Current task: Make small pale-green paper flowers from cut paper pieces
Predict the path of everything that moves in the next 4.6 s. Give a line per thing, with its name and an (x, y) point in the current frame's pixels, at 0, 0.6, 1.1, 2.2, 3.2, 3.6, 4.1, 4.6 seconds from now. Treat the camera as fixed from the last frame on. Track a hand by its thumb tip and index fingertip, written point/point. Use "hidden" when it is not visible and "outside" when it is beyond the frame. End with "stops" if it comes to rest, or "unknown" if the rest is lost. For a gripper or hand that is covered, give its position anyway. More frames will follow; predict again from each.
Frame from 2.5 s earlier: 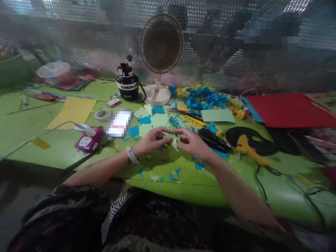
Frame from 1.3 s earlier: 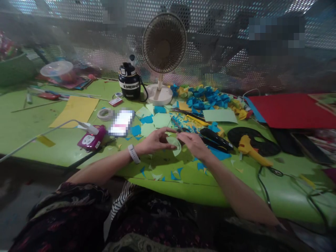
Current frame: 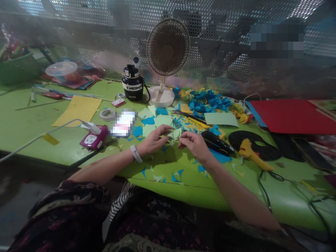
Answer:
right hand: (177, 139)/(179, 141) (179, 137)/(182, 140) (178, 141)/(177, 134) (180, 138)/(175, 135) (177, 138)/(173, 127) (182, 134)/(178, 135) stops

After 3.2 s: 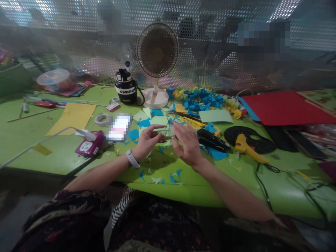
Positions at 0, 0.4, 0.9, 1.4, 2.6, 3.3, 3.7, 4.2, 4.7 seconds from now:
pale-green paper flower: (167, 134) (170, 135) (170, 134) (170, 135) (170, 135) (170, 137) (174, 133) (174, 131) (174, 130)
left hand: (166, 135)/(165, 128) (166, 134)/(167, 131) (166, 133)/(167, 133) (166, 133)/(168, 133) (166, 133)/(167, 133) (168, 138)/(169, 135) (163, 130)/(167, 131) stops
right hand: (173, 139)/(168, 128) (177, 134)/(173, 135) (178, 133)/(174, 135) (178, 133)/(174, 135) (177, 133)/(174, 133) (174, 138)/(168, 135) (175, 134)/(173, 137) (176, 133)/(176, 137) (175, 132)/(175, 138)

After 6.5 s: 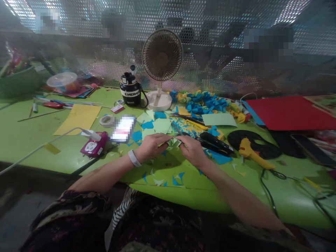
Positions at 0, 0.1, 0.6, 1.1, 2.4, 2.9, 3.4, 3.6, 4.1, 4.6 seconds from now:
left hand: (166, 143)/(173, 138) (166, 143)/(173, 139) (167, 144)/(167, 144) (167, 147)/(168, 144) (174, 157)/(172, 129) (167, 144)/(171, 129) (168, 141)/(171, 133) (169, 140)/(171, 135) (169, 143)/(171, 138) (170, 140)/(170, 137)
right hand: (179, 141)/(172, 139) (178, 141)/(172, 140) (176, 143)/(172, 143) (175, 143)/(175, 149) (168, 153)/(173, 131) (173, 146)/(170, 135) (177, 141)/(175, 131) (177, 141)/(174, 133) (177, 140)/(175, 137) (178, 140)/(177, 139)

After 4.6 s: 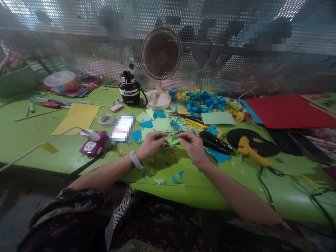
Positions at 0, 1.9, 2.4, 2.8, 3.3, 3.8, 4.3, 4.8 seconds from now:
pale-green paper flower: (172, 139) (167, 144) stops
black stapler: (216, 142) (214, 140) (206, 153) (199, 164) stops
left hand: (170, 139)/(170, 136) (162, 127)/(160, 129) (162, 128)/(161, 129) (163, 130)/(162, 131) (163, 130)/(161, 131) (163, 131)/(162, 131) (163, 129)/(161, 130) (156, 119)/(156, 120)
right hand: (178, 139)/(177, 137) (204, 141)/(204, 132) unknown

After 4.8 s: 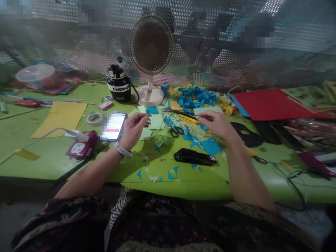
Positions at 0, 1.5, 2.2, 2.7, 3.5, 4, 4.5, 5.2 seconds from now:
black-handled scissors: (174, 129) (174, 129) (174, 129) (174, 129) (173, 115) (177, 110) (174, 115) (167, 120)
pale-green paper square: (156, 122) (156, 122) (156, 122) (158, 122) (156, 121) (159, 123) (168, 129) (170, 130)
left hand: (149, 116)/(149, 117) (122, 107)/(125, 110) (140, 109)/(139, 115) (152, 120)/(149, 120) (151, 116)/(147, 118) (155, 123)/(152, 124) (160, 128)/(158, 129) (162, 129)/(160, 130)
right hand: (197, 119)/(196, 119) (158, 115)/(156, 116) (163, 102)/(160, 104) (170, 118)/(167, 113) (176, 114)/(176, 114) (184, 101)/(187, 84) (179, 112)/(182, 95) (176, 127)/(175, 124)

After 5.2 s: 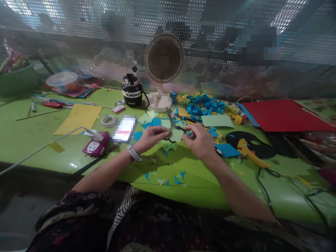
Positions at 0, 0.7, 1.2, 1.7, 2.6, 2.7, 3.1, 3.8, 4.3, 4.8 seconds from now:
black-handled scissors: (175, 125) (174, 126) (191, 127) (189, 125) (176, 134) (175, 135) stops
pale-green paper square: (177, 135) (179, 137) (175, 129) (177, 129) (159, 117) (158, 117) (160, 118) stops
left hand: (172, 134)/(169, 134) (173, 136)/(172, 135) (168, 136)/(170, 135) (171, 136)/(172, 127) (163, 122)/(155, 123) (163, 121)/(154, 123) (164, 123)/(155, 125) stops
right hand: (184, 133)/(184, 129) (181, 141)/(177, 132) (182, 129)/(188, 126) (179, 135)/(186, 126) (171, 143)/(178, 141) stops

